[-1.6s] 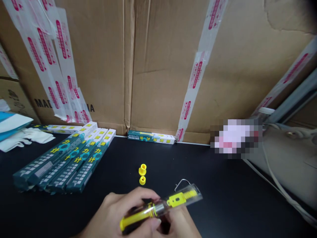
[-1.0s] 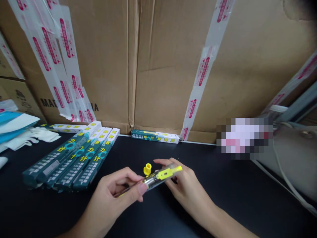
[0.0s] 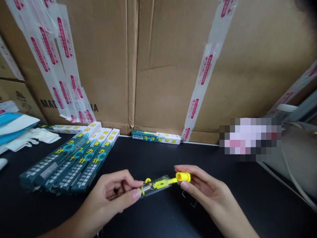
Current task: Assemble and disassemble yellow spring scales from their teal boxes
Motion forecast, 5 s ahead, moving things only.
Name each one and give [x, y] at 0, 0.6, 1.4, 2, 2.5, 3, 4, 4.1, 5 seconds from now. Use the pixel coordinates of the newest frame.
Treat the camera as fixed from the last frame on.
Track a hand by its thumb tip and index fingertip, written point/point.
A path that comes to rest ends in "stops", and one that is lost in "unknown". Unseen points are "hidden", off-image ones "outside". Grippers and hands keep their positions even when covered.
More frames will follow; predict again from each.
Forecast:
clear and yellow spring scale tube: [141, 192] [140, 193] [140, 206] [144, 204] [138, 192] [138, 194] [137, 195] [136, 195] [135, 200]
yellow flanged end cap: [183, 177] [182, 182] [175, 198] [175, 194] [169, 178] [169, 179] [168, 177] [168, 176] [171, 182]
small yellow adjusting nut: [148, 181] [148, 181] [148, 181] [148, 181] [148, 181] [157, 179] [183, 175] [183, 175] [188, 180]
left hand: [143, 190]/[138, 193] [138, 196]/[137, 201] [138, 205]/[141, 212] [146, 211]/[156, 193] [141, 194]/[143, 187] [140, 194]/[144, 188] [135, 191]/[151, 190] [130, 185]/[147, 184] [116, 191]/[143, 189]
right hand: [180, 182]/[176, 171] [181, 186]/[179, 174] [175, 206]/[171, 188] [178, 202]/[173, 179] [171, 195]/[168, 173] [155, 182]/[151, 182] [186, 173]/[178, 167] [184, 174]/[177, 168] [186, 179]/[181, 173]

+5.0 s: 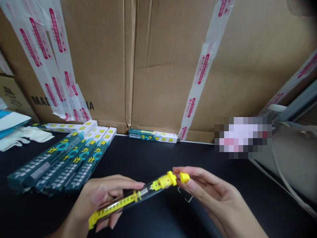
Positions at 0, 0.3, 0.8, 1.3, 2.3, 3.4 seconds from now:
clear and yellow spring scale tube: [131, 199] [132, 201] [134, 202] stops
yellow flanged end cap: [168, 180] [169, 183] [170, 186] stops
small yellow adjusting nut: [184, 178] [182, 181] [181, 183] stops
left hand: [112, 190]/[139, 188] [111, 184]/[139, 191] [112, 183]/[140, 193] [117, 184]/[140, 194] [117, 182]/[140, 194] [119, 183]/[141, 194]
right hand: [183, 177]/[177, 172] [181, 180]/[176, 174] [178, 184]/[176, 177] [178, 182]/[173, 175] [177, 188]/[172, 183] [175, 196]/[169, 177]

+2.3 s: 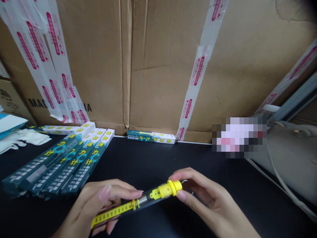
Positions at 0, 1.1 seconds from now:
right hand: [173, 189]/[169, 183] [172, 197]/[167, 178]

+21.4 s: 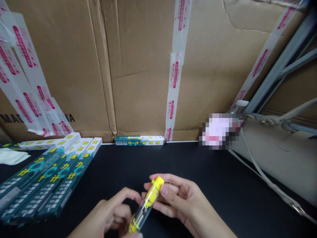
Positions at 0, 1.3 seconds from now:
clear and yellow spring scale tube: [138, 221] [126, 223]
yellow flanged end cap: [155, 190] [145, 194]
small yellow adjusting nut: [159, 182] [152, 186]
right hand: [159, 187]/[150, 180] [163, 191]/[155, 192]

